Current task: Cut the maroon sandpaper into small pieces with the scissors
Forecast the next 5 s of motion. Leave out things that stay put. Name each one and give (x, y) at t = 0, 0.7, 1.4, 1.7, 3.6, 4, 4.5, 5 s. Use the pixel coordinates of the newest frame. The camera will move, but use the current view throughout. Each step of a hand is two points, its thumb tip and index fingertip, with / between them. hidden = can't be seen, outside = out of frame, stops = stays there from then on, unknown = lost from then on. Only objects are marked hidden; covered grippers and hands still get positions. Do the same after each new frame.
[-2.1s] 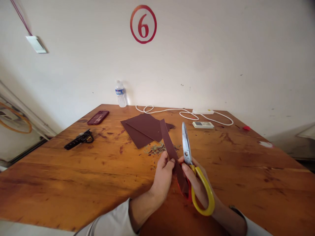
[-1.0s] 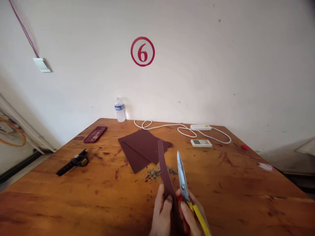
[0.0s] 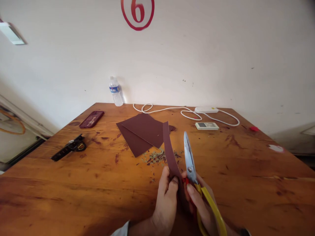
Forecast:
maroon sandpaper strip: (173, 167) (174, 167) (173, 168) (173, 167) (173, 168) (174, 167) (176, 169) (180, 171)
left hand: (177, 177)/(176, 169) (180, 178)/(177, 168) (178, 176)/(177, 168) (178, 176)/(176, 169) (181, 180)/(181, 171) (180, 179)/(179, 169) (181, 181)/(181, 173) (184, 182)/(184, 178)

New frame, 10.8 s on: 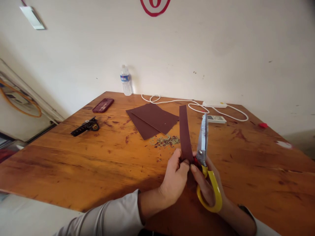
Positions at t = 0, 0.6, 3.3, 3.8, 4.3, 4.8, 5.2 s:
left hand: (190, 160)/(192, 156) (188, 165)/(191, 160) (185, 164)/(179, 153) (185, 164)/(179, 153) (186, 164)/(181, 152) (183, 162)/(178, 151) (185, 161)/(180, 150)
right hand: (190, 163)/(190, 157) (188, 163)/(190, 159) (189, 163)/(188, 151) (190, 162)/(188, 152) stops

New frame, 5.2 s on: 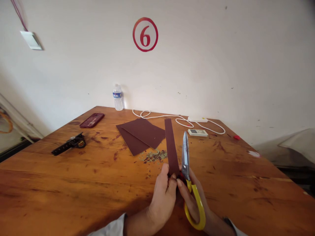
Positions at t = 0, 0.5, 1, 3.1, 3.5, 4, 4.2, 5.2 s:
left hand: (173, 176)/(169, 165) (173, 176)/(169, 165) (173, 176)/(169, 165) (175, 171)/(174, 158) stops

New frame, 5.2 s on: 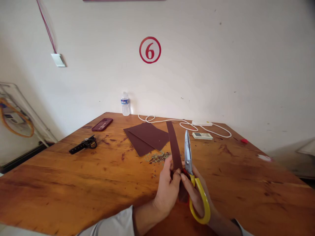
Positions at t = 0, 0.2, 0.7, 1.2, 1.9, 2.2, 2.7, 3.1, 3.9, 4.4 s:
red and yellow handled scissors: (191, 175) (191, 174) (192, 174) (191, 172) (189, 168) (192, 167) (191, 167) (190, 170) (192, 169) (192, 169)
maroon sandpaper strip: (177, 159) (177, 159) (177, 159) (177, 156) (173, 151) (174, 152) (172, 150) (172, 149) (175, 152) (177, 150)
left hand: (180, 168)/(180, 157) (180, 168)/(180, 156) (180, 169)/(180, 157) (180, 166)/(179, 154) (178, 159)/(174, 145) (180, 163)/(177, 149) (179, 162)/(176, 147) (179, 161)/(175, 145) (182, 171)/(178, 145) (183, 171)/(177, 145)

